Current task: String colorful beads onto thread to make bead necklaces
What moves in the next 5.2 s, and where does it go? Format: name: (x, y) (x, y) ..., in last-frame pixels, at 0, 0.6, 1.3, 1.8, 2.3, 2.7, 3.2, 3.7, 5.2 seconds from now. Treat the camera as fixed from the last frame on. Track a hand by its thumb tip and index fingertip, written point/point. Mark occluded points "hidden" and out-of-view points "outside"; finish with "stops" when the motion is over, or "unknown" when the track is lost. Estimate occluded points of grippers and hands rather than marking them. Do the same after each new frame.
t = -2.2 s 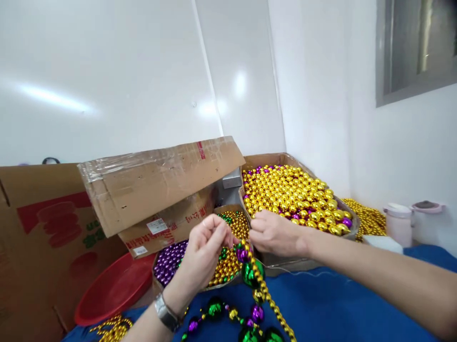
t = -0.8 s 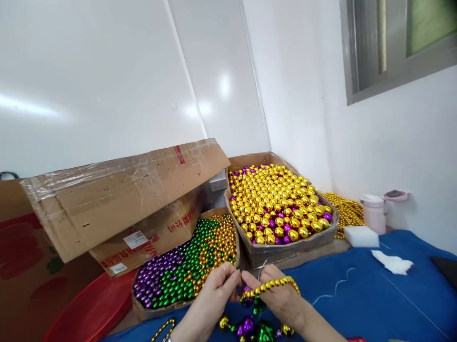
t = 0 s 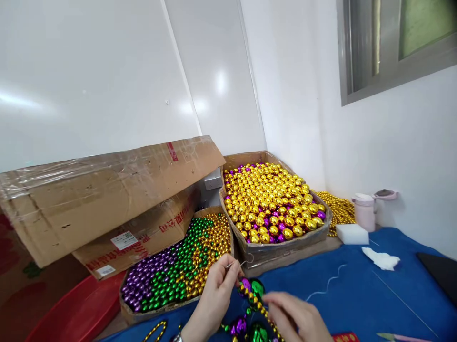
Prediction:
gold, green and purple bead necklace: (250, 309) (206, 322) (239, 330) (236, 326) (237, 329) (240, 328) (237, 327) (238, 327) (234, 333)
left hand: (242, 261)/(242, 277) (246, 300)/(246, 317) (224, 301)/(225, 315) (230, 309)/(229, 308) (225, 320)/(233, 334) (231, 328)/(238, 311) (219, 312)/(222, 328) (209, 302)/(206, 316) (231, 302)/(235, 314)
right hand: (270, 317)/(258, 308) (247, 301)/(244, 304) (250, 286)/(252, 296) (235, 301)/(238, 309) (239, 303)/(242, 313) (248, 314)/(250, 324) (251, 302)/(255, 310) (264, 285)/(270, 295) (241, 322)/(237, 323)

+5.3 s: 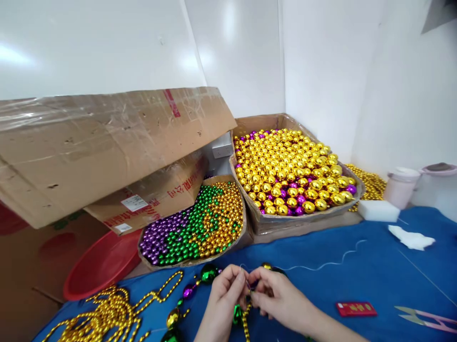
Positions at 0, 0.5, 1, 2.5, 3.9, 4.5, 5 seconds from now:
gold, green and purple bead necklace: (246, 301) (248, 297) (254, 294) (236, 295) hidden (274, 289) (272, 293)
pink thread snips: (429, 320) (429, 320) (429, 320) (429, 320) (418, 305) (373, 289) (281, 276)
left hand: (247, 270)/(249, 283) (244, 272)/(249, 282) (237, 279)/(237, 294) (277, 292)/(273, 277) unknown
right hand: (255, 294)/(248, 289) (255, 286)/(256, 294) (283, 260)/(284, 267) (249, 259)/(251, 275) (413, 301)/(396, 293) (381, 293)/(363, 290) (282, 281)/(277, 285)

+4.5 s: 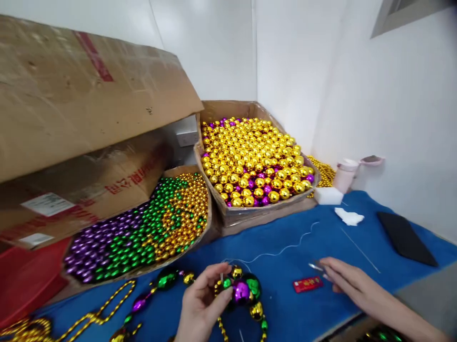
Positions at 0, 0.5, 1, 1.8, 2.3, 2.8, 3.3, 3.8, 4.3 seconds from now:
gold, green and purple bead necklace: (234, 293) (231, 299) (232, 292) (222, 287) (249, 291) (251, 293) (248, 288) (247, 285) (222, 282)
pink thread snips: (323, 270) (242, 277) (241, 273) (300, 260) (307, 252) stops
red lighter: (308, 284) (308, 284) (308, 284) (308, 284) (297, 277) (271, 262) (268, 261) (270, 258) (304, 262)
left hand: (232, 289)/(226, 268) (232, 302)/(229, 270) (234, 297)/(233, 265) (219, 270)/(211, 240) (253, 283)/(249, 250) (265, 288)/(257, 246) (266, 286)/(256, 243) (266, 285)/(256, 242) (229, 236)/(214, 217)
right hand: (329, 272)/(315, 271) (242, 282)/(238, 286) (240, 280)/(236, 285) (295, 260)/(289, 254) (303, 279)/(290, 271) (262, 272)/(271, 262) (261, 271)/(268, 257) (265, 271)/(270, 255) (261, 313)/(249, 282)

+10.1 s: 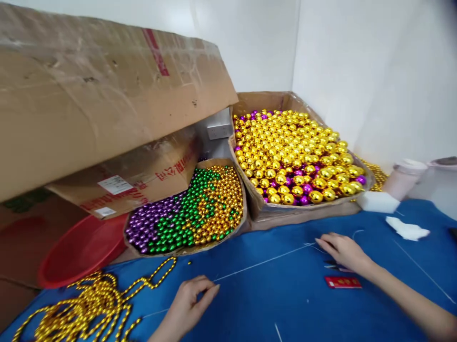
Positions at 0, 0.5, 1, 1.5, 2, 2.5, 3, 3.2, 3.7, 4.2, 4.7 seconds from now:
long white thread: (278, 256) (278, 261) (272, 263) (273, 262) (274, 249) (275, 243) (273, 243) (272, 244) (270, 248) (275, 259) (274, 259)
strand of small gold beads: (93, 306) (93, 306) (93, 306) (93, 306) (73, 323) (64, 329) (64, 331) (66, 330) (57, 336) stops
left hand: (218, 286)/(214, 303) (201, 290)/(204, 291) (186, 296)/(191, 295) (203, 298)/(210, 293) (200, 282)/(205, 289) (216, 285)/(221, 288) (217, 287)/(221, 291) (213, 288)/(218, 289) (215, 294)/(217, 305) (210, 301)/(215, 304) (213, 308)/(216, 322)

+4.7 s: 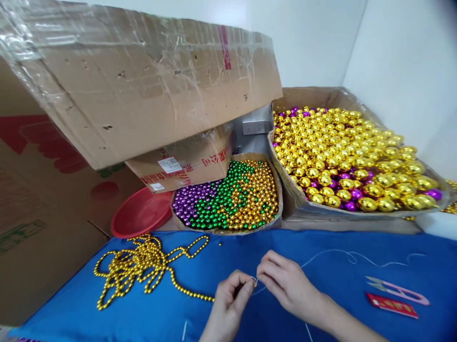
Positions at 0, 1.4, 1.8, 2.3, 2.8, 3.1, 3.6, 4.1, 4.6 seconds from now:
left hand: (255, 281)/(256, 295) (257, 276)/(261, 282) (257, 272)/(258, 286) (255, 277)/(260, 284) (257, 281)/(263, 277) (256, 280)/(263, 278) (258, 282)/(263, 276) (258, 277)/(261, 290) (261, 278)/(262, 291)
right hand: (262, 276)/(259, 283) (263, 274)/(258, 280) (270, 250)/(267, 256) (265, 279)/(260, 269) (268, 275)/(265, 281) (270, 278)/(267, 284) (269, 277)/(268, 284) (270, 279)/(260, 277) (271, 266)/(267, 272)

